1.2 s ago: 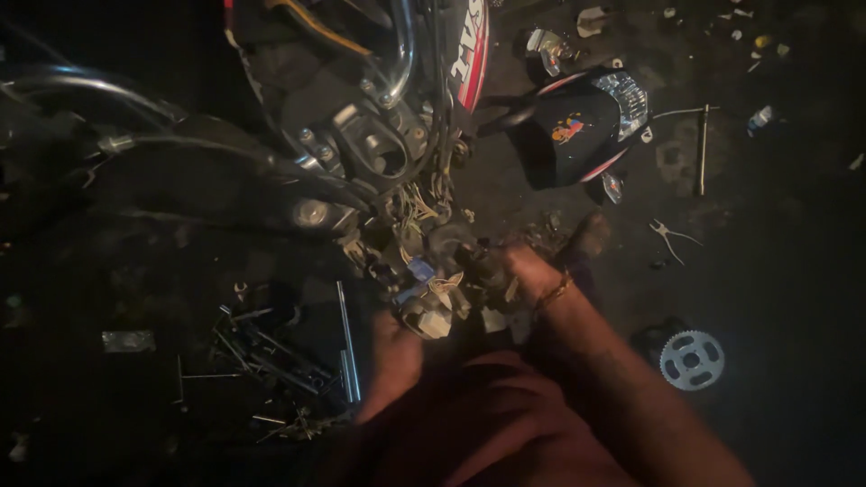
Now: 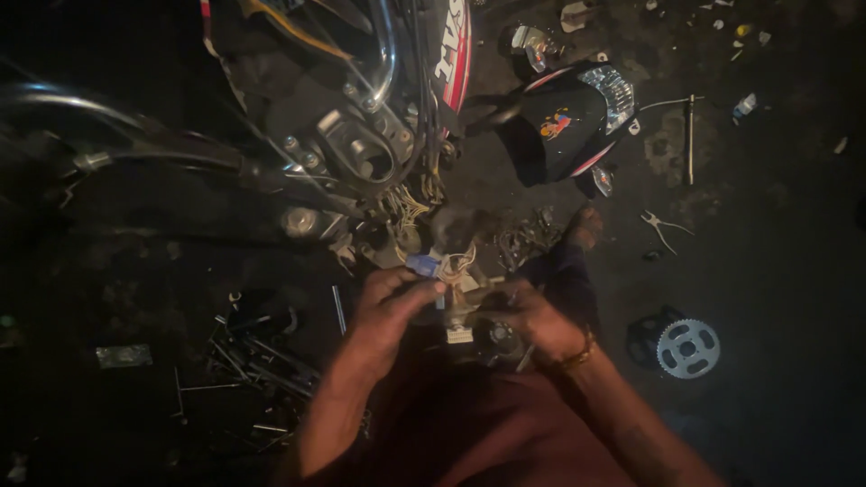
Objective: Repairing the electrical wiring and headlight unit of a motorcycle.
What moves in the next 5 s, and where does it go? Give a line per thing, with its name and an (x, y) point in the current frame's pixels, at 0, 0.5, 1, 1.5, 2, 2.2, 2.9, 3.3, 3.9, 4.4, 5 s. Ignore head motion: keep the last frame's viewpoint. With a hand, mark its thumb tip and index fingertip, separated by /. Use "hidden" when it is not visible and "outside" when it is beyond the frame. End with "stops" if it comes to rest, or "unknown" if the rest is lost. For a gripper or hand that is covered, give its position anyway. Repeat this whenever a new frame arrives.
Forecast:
blue connector with wire bundle: (424, 265) (420, 258) (411, 260) (400, 265) (394, 263) (395, 263) (375, 259) (352, 241) (385, 253) (395, 259) (396, 257)
left hand: (438, 288)/(442, 286) (440, 291)/(440, 286) (431, 297)/(435, 295) (430, 289)/(433, 282) (419, 276)/(426, 275) (411, 280)/(419, 278) (420, 279)/(419, 274) (369, 267)/(367, 263) (378, 271)/(402, 265) (416, 298)/(429, 265) (417, 284)/(430, 259)
right hand: (482, 315)/(465, 306) (484, 316)/(467, 308) (494, 320)/(476, 310) (489, 320)/(472, 310) (489, 314)/(474, 296) (490, 317)/(482, 309) (491, 315)/(476, 306) (488, 316)/(472, 299) (487, 316)/(483, 308) (489, 317)/(486, 307) (489, 316)/(479, 303)

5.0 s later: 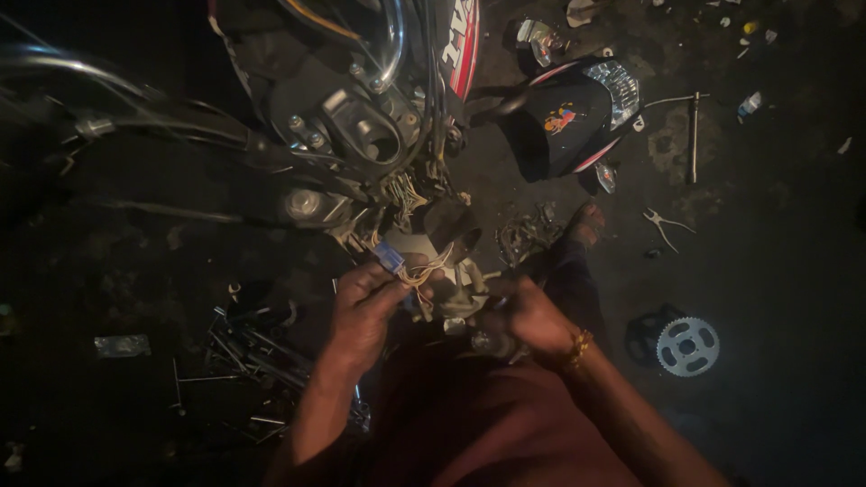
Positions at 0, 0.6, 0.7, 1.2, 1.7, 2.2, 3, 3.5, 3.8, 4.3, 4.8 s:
blue connector with wire bundle: (390, 257) (380, 255) (379, 253) (387, 254) (380, 252) (398, 253) (404, 253) (414, 253) (421, 254) (437, 252) (458, 245)
metal ignition switch assembly: (490, 327) (555, 328) (571, 357) (582, 451) (649, 456) (667, 447) (654, 464) (668, 450) (526, 341) (503, 299) (508, 272)
left hand: (410, 284)/(424, 260) (401, 273)/(415, 255) (400, 274)/(414, 255) (411, 277)/(426, 255) (398, 271)/(414, 252) (403, 279)/(423, 263) (422, 280)/(441, 264) (432, 287)/(447, 249) (449, 291)/(455, 248) (447, 265)/(455, 253) (472, 263)/(467, 235)
right hand: (483, 316)/(473, 303) (607, 286)/(467, 297) (626, 312)/(464, 316) (598, 370)/(459, 370) (618, 386)/(503, 389) (586, 413)/(508, 410) (638, 407)/(526, 395) (652, 396)/(540, 380) (499, 328)/(485, 296) (487, 279)/(491, 256) (512, 247)/(505, 236)

